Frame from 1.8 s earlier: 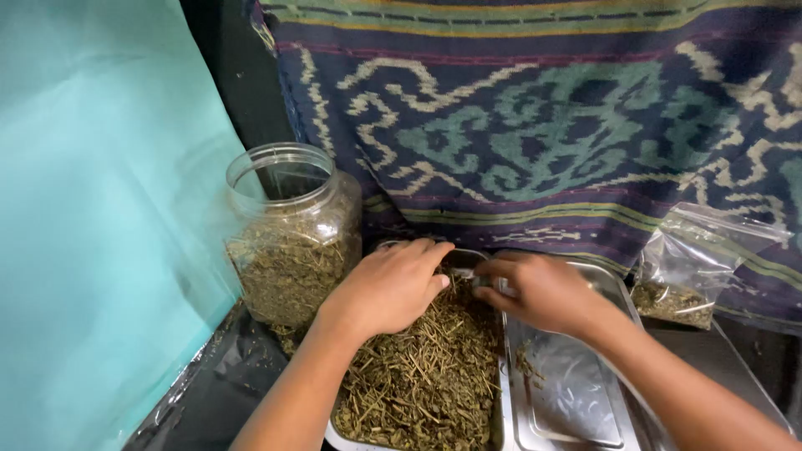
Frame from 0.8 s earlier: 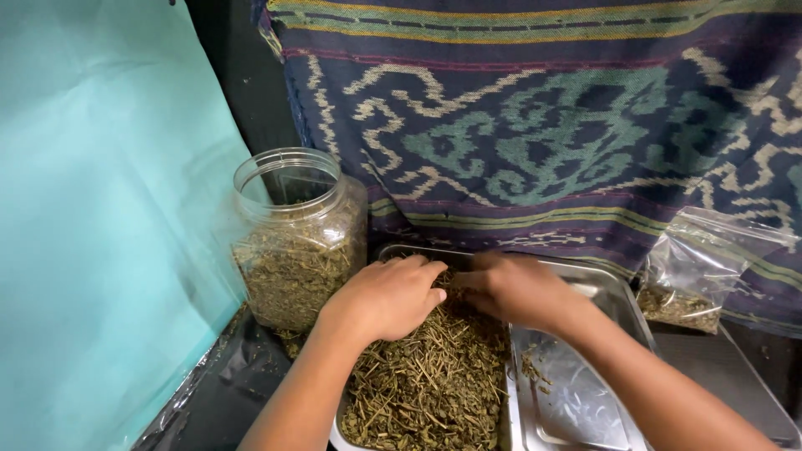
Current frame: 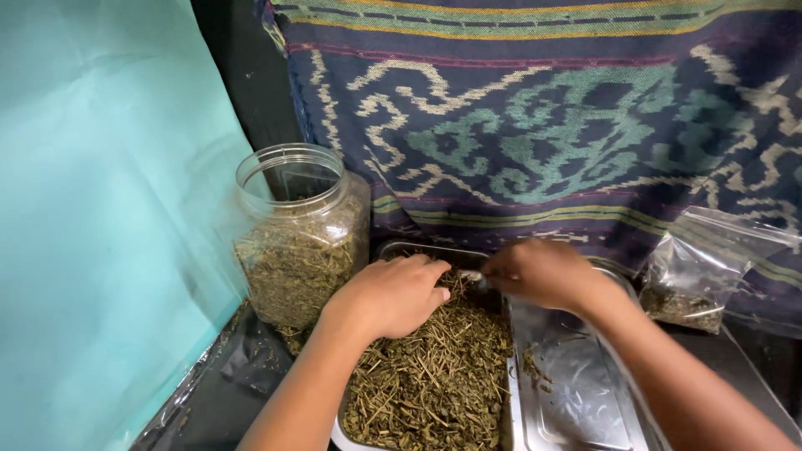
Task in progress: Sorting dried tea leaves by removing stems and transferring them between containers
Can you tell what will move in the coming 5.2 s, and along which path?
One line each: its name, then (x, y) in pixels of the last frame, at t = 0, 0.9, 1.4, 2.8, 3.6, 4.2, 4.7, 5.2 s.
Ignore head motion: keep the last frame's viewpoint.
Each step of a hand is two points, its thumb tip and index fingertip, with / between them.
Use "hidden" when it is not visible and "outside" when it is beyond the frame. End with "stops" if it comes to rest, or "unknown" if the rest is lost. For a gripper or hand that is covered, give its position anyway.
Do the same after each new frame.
pinch of dried tea leaves: hidden hidden hidden (479, 278) (309, 156) hidden hidden hidden
left hand: (446, 287)/(444, 265) (437, 294)/(439, 270) (464, 337)/(458, 339) (483, 279)/(484, 271) (302, 153)/(301, 149) (267, 169)/(281, 173) (321, 154)/(316, 149) (420, 304)/(415, 290)
right hand: (486, 284)/(486, 282) (555, 294)/(547, 280) (533, 353)/(519, 323) (544, 366)/(532, 326) (545, 368)/(530, 326) (542, 369)/(530, 327) (541, 371)/(530, 325) (484, 323)/(475, 309)

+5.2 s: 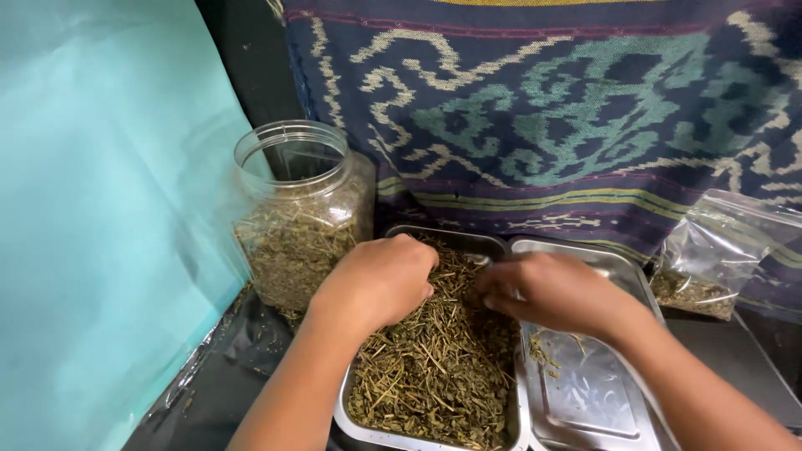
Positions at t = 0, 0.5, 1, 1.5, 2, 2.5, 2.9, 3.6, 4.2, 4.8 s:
left hand: (425, 289)/(419, 274) (425, 287)/(414, 282) (422, 280)/(414, 279) (423, 284)/(415, 285) (424, 275)/(421, 294) (419, 279)/(416, 302) (425, 277)/(421, 293) (411, 302)/(422, 317) (456, 313)/(463, 334) (485, 289)/(484, 292)
right hand: (489, 308)/(481, 293) (455, 289)/(451, 279) (486, 286)/(491, 280) (478, 300)/(471, 281) (470, 301)/(471, 287) (494, 314)/(484, 297) (471, 328)/(466, 317) (516, 330)/(502, 300) (532, 319)/(520, 287) (519, 325)/(507, 294)

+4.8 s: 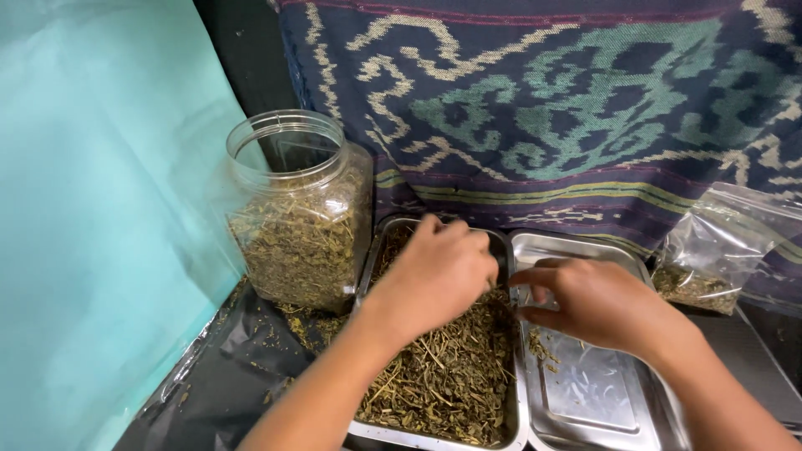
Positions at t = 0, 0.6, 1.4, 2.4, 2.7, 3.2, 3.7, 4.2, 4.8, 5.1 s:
pinch of dried tea leaves: (493, 292) (311, 140) hidden hidden hidden hidden hidden hidden hidden hidden
left hand: (484, 283)/(484, 286) (310, 144)/(309, 144) (424, 268)/(425, 247) (406, 266)/(391, 288) (406, 273)/(391, 295) (422, 284)/(424, 307) (450, 314)/(447, 333) (465, 312)/(490, 316) (477, 284)/(461, 295) (469, 199)/(466, 183)
right hand: (518, 319)/(506, 288) (486, 259)/(480, 255) (521, 277)/(523, 271) (452, 278)/(451, 263) (523, 285)/(525, 274) (465, 300)/(464, 284) (527, 293)/(535, 288) (593, 316)/(581, 306) (543, 315)/(534, 295) (518, 318)/(505, 300)

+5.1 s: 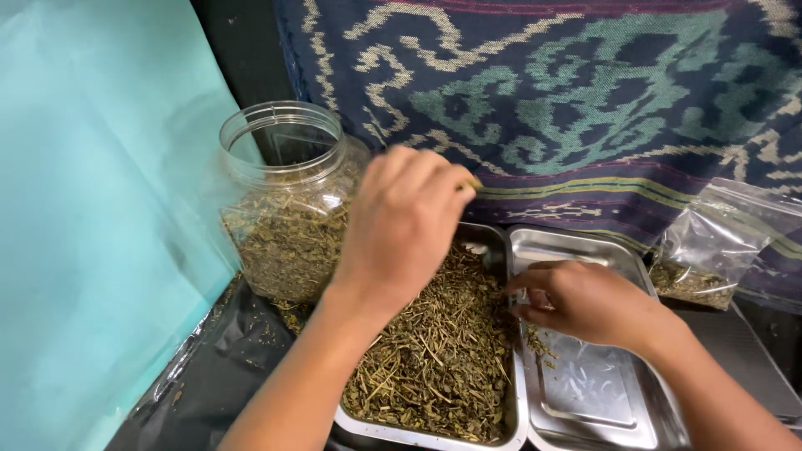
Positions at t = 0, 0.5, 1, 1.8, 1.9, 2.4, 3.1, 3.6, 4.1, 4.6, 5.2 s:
pinch of dried tea leaves: (471, 184) (329, 130) hidden hidden hidden hidden hidden hidden hidden hidden hidden
pinch of dried tea leaves: hidden hidden hidden hidden hidden hidden hidden hidden (483, 227) (424, 169) (329, 117)
left hand: (472, 194)/(469, 177) (330, 135)/(323, 129) (344, 128)/(335, 112) (439, 182)/(439, 159) (448, 207)/(450, 184) (433, 271)/(447, 303) (487, 323)/(493, 331) (480, 319)/(479, 326) (480, 226)/(482, 215) (429, 177)/(422, 162) (341, 117)/(330, 107)
right hand: (518, 314)/(505, 297) (469, 309)/(463, 298) (551, 318)/(567, 327) (412, 272)/(406, 259) (418, 269)/(420, 254) (540, 313)/(527, 292) (550, 311)/(542, 283) (538, 320)/(526, 291) (502, 350)/(486, 326) (434, 363)/(438, 342) (468, 349)/(470, 347)

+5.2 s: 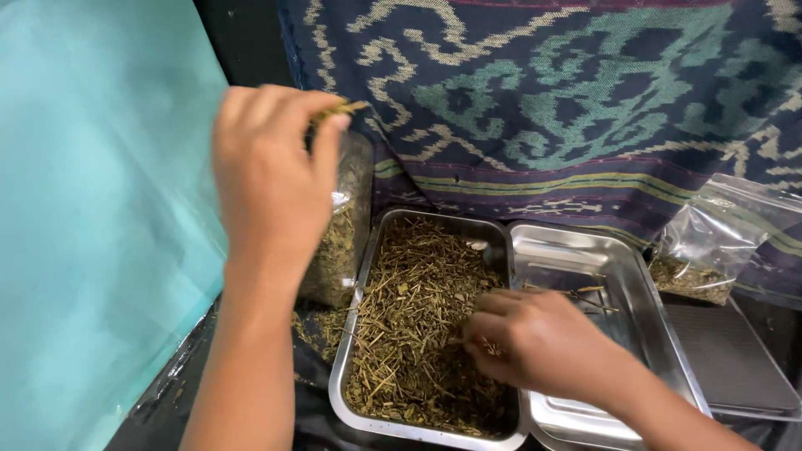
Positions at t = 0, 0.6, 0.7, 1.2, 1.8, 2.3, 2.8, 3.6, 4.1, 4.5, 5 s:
small bunch of tea stems: hidden hidden hidden hidden hidden hidden hidden hidden (472, 253) (545, 282) (564, 300)
left hand: (346, 112)/(334, 102) (312, 118)/(310, 123) (345, 124)/(340, 108) (442, 163)/(440, 138) (459, 202)/(451, 181) (458, 246)/(452, 216) (446, 242)/(442, 216) (446, 244)/(443, 223) (448, 258)/(445, 224) (452, 272)/(450, 239) (450, 277)/(449, 238)
right hand: (471, 345)/(473, 343) (580, 318)/(586, 307) (569, 318)/(561, 296) (448, 240)/(437, 239) (463, 262)/(462, 260) (580, 316)/(565, 283) (430, 230)/(427, 223) (447, 241)/(444, 237) (489, 259)/(477, 256) (556, 285)/(546, 284) (587, 298)/(575, 294)

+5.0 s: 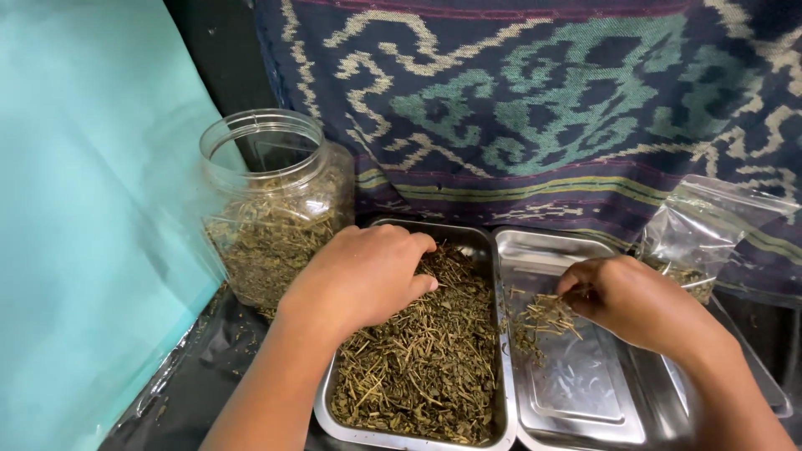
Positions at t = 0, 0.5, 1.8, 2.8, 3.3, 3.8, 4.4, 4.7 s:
left hand: (431, 284)/(431, 245) (433, 285)/(432, 249) (429, 285)/(434, 252) (392, 279)/(401, 297) (407, 261)/(404, 287) (407, 259)/(408, 284) (441, 233)/(433, 259) (456, 235)/(440, 255)
right hand: (571, 301)/(560, 298) (580, 301)/(567, 294) (586, 294)/(564, 273) (553, 329)/(533, 310) (468, 295)/(471, 286) (471, 284)/(474, 280) (472, 255)/(469, 248) (483, 254)/(483, 251)

